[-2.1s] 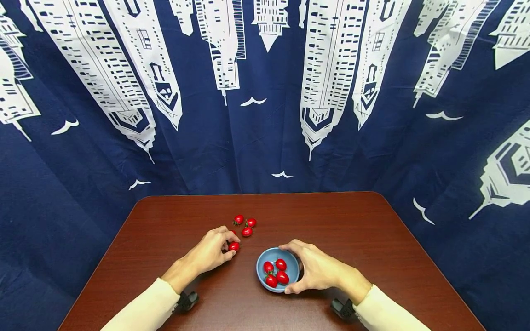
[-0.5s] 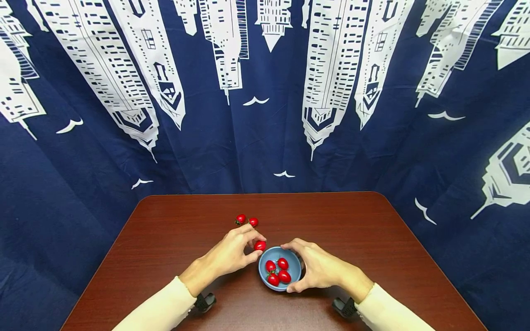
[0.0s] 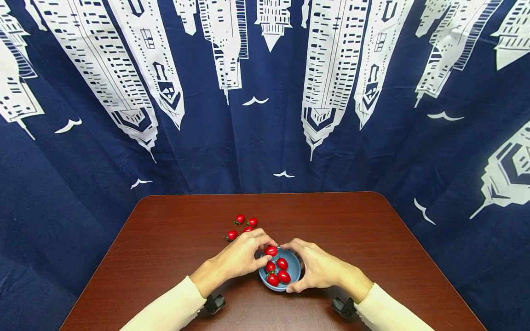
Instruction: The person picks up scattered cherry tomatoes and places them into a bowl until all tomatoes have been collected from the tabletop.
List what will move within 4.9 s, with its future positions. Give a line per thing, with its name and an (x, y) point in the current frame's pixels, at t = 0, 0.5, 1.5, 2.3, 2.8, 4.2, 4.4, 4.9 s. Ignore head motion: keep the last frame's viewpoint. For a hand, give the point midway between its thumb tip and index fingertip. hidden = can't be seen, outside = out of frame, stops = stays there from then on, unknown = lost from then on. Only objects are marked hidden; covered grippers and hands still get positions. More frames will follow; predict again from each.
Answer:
red cherry tomato: (232, 236) (232, 236) (232, 236) (232, 236) (231, 235) (240, 237) (245, 238) (255, 241)
left hand: (278, 253) (282, 253) (273, 248) (243, 234) (241, 234) (248, 238) (253, 239) (263, 244)

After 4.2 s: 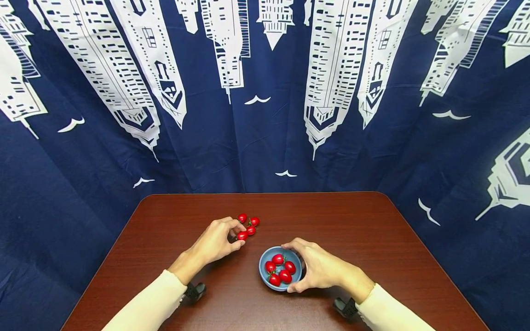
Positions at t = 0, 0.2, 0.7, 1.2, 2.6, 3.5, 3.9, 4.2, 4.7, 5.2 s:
red cherry tomato: (242, 236) (247, 237) (257, 241) (269, 252) (280, 264) stops
left hand: (250, 237) (254, 239) (265, 244) (277, 255) (286, 258) (264, 237) (258, 234) stops

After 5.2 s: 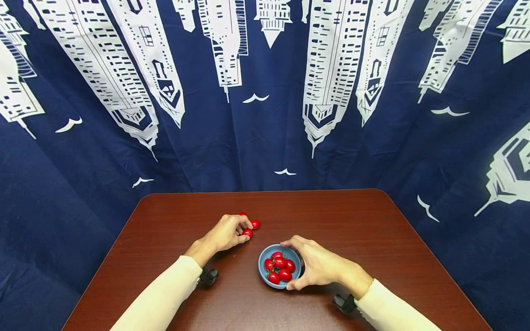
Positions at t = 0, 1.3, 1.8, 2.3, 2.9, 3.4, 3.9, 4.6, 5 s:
red cherry tomato: (248, 234) (252, 236) (258, 244) (267, 248) (270, 250) stops
left hand: (255, 234) (261, 238) (268, 245) (276, 251) (279, 252) (276, 246) (268, 239) (261, 233) (261, 233)

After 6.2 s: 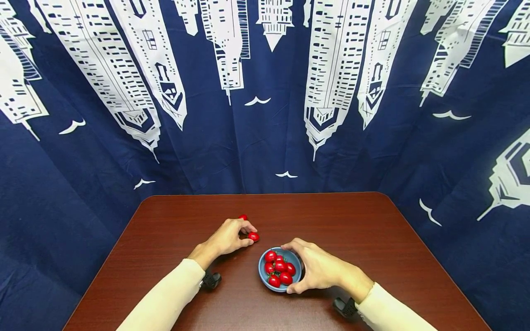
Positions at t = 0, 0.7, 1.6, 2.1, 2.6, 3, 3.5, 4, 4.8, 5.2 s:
red cherry tomato: (253, 237) (252, 235) (251, 235) (258, 240) (270, 246) (280, 253) (286, 256) stops
left hand: (260, 237) (257, 237) (259, 237) (265, 242) (277, 248) (286, 255) (293, 256) (289, 255) (263, 229) (249, 221)

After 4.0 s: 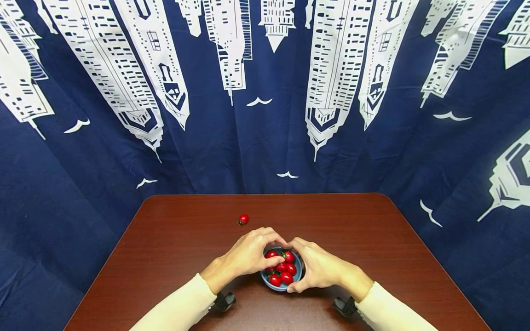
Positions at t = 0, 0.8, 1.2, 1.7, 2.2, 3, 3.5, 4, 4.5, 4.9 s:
red cherry tomato: (243, 219) (243, 219) (243, 219) (244, 218) (244, 218) (244, 221) (250, 228) (260, 242) (268, 258) (270, 264)
left hand: (290, 254) (264, 228) (250, 220) (250, 218) (249, 219) (249, 222) (256, 231) (265, 245) (273, 260) (275, 265)

